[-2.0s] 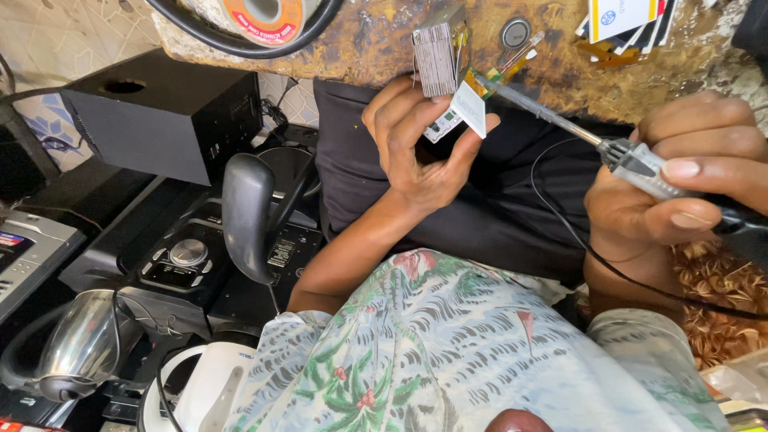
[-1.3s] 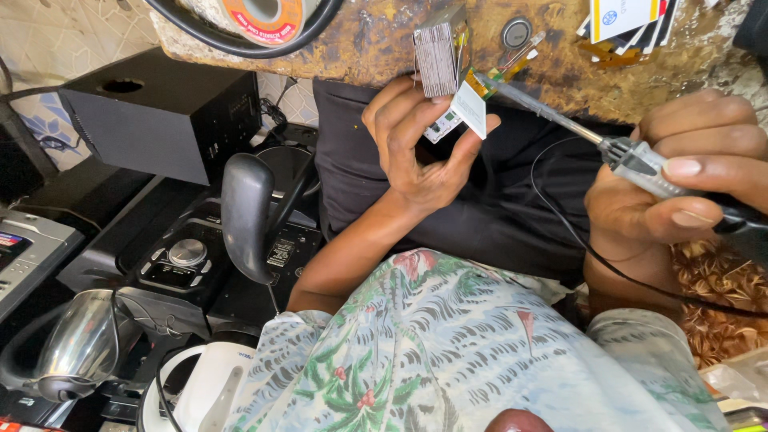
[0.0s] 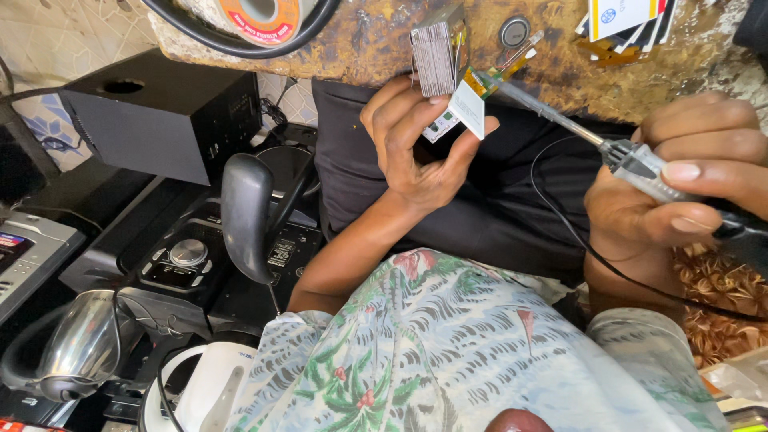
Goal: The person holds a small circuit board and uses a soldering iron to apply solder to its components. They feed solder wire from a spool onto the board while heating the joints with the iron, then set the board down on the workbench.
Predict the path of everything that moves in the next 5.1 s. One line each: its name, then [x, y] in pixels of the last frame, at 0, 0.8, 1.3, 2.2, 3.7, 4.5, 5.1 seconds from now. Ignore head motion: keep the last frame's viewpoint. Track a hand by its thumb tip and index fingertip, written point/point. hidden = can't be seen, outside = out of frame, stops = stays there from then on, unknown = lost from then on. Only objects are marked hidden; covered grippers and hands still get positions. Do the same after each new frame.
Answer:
right hand: [700, 217]/[664, 176] [702, 225]/[662, 176] [705, 229]/[662, 178] [708, 231]/[660, 181] [709, 241]/[658, 186] [712, 243]/[659, 188] [712, 245]/[659, 192]

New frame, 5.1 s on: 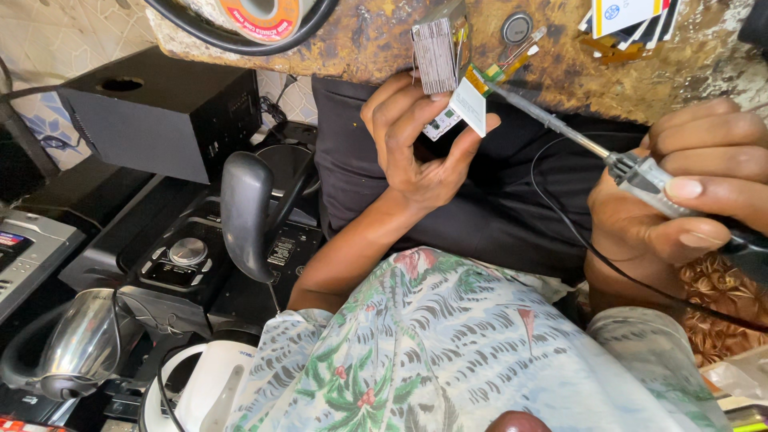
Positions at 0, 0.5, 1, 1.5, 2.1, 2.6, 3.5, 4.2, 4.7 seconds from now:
right hand: [716, 245]/[662, 191] [714, 245]/[659, 193] [707, 242]/[654, 194] [711, 242]/[654, 196] [717, 244]/[663, 200] [713, 242]/[659, 196] [704, 234]/[653, 190] stops

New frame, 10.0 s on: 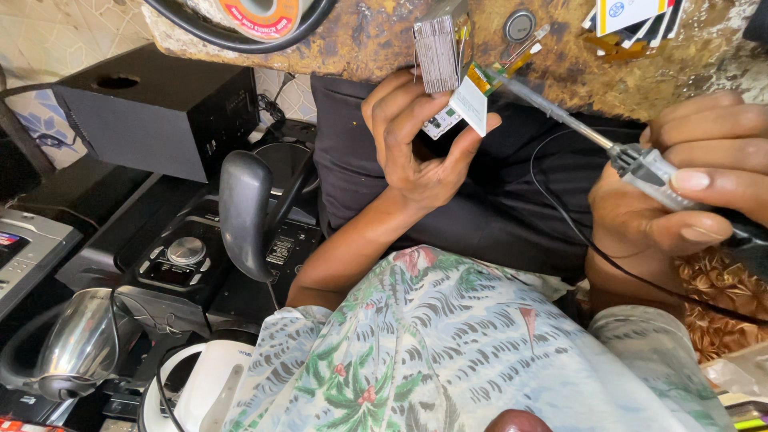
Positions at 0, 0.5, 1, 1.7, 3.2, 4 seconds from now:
right hand: [716, 235]/[658, 185] [716, 233]/[655, 186] [715, 239]/[656, 190] [714, 240]/[654, 190] [716, 239]/[654, 190] [725, 251]/[663, 195]

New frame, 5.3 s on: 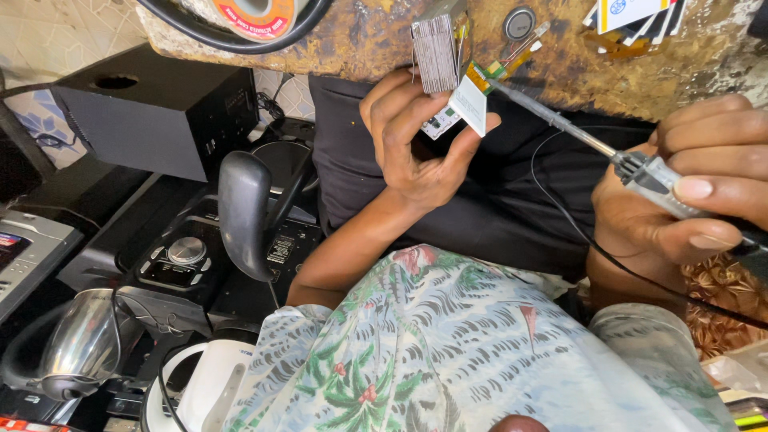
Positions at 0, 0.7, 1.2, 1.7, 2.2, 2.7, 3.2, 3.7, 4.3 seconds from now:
right hand: [729, 246]/[665, 196] [721, 244]/[664, 195] [721, 243]/[662, 192] [722, 238]/[662, 192] [719, 235]/[658, 190] [718, 234]/[659, 187] [713, 240]/[657, 180] [711, 236]/[660, 186] [738, 233]/[681, 194]

